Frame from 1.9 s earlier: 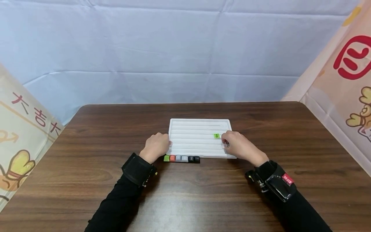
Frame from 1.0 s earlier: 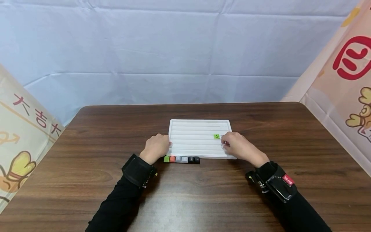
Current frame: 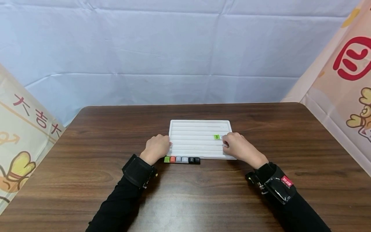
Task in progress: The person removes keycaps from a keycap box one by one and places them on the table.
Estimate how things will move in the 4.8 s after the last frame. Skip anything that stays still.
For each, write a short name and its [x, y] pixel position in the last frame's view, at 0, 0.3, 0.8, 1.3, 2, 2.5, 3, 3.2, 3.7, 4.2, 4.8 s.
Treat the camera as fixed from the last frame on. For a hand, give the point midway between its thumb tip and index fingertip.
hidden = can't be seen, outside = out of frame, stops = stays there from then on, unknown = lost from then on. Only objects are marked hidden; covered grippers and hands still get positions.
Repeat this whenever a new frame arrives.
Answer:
white keycap: hidden hidden [225, 147] [214, 158] [211, 165] [213, 165] [211, 163] [209, 162] [208, 160] [206, 161] [204, 160]
right hand: [231, 147] [230, 146] [229, 144] [219, 155] [217, 161] [220, 162] [217, 164] [215, 162] [217, 164] [215, 164] [214, 165]

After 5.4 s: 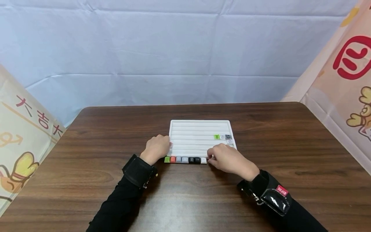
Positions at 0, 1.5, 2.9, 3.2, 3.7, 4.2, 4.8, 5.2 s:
lime green keycap: [217, 137] [217, 137] hidden [222, 141] [220, 150] [217, 154] [215, 161] [213, 165]
right hand: [214, 161] [221, 133] [225, 139] [225, 144] [220, 153] [217, 157] [220, 162] [217, 163]

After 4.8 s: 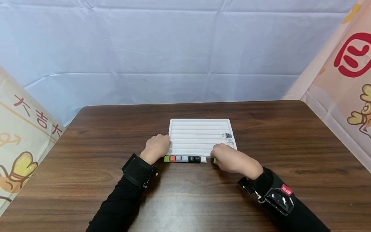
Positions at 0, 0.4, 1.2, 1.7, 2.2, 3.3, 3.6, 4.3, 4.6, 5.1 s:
right hand: [219, 161] [216, 162] [221, 164] [220, 162] [218, 162] [234, 135] [236, 137] stops

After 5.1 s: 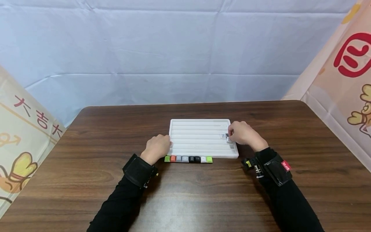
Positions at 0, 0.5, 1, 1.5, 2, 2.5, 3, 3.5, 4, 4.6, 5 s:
white keycap: [231, 140] [230, 136] hidden hidden hidden hidden hidden hidden [217, 166] [217, 161] [216, 160]
right hand: [235, 139] [235, 137] [232, 148] [227, 153] [224, 156] [221, 161] [221, 163] [219, 168] [224, 169] [224, 161] [225, 161]

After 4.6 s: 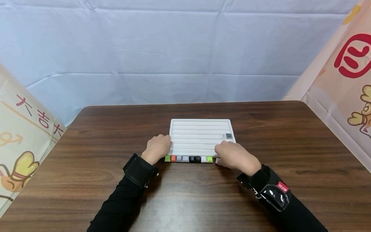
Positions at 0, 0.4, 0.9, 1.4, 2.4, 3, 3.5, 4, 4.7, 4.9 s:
right hand: [225, 161] [225, 161] [224, 160] [225, 161] [236, 135] [233, 132] [234, 135] [234, 135] [234, 141] [235, 142]

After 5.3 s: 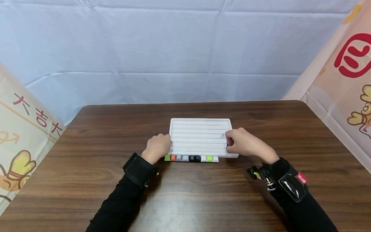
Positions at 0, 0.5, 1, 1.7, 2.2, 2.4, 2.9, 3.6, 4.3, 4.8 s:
dark gray keycap: [228, 148] [226, 154] [226, 156] [224, 157] stops
right hand: [235, 147] [230, 153] [230, 156] [226, 162] [227, 159] [227, 161] [228, 163] [229, 163] [230, 160] [231, 160]

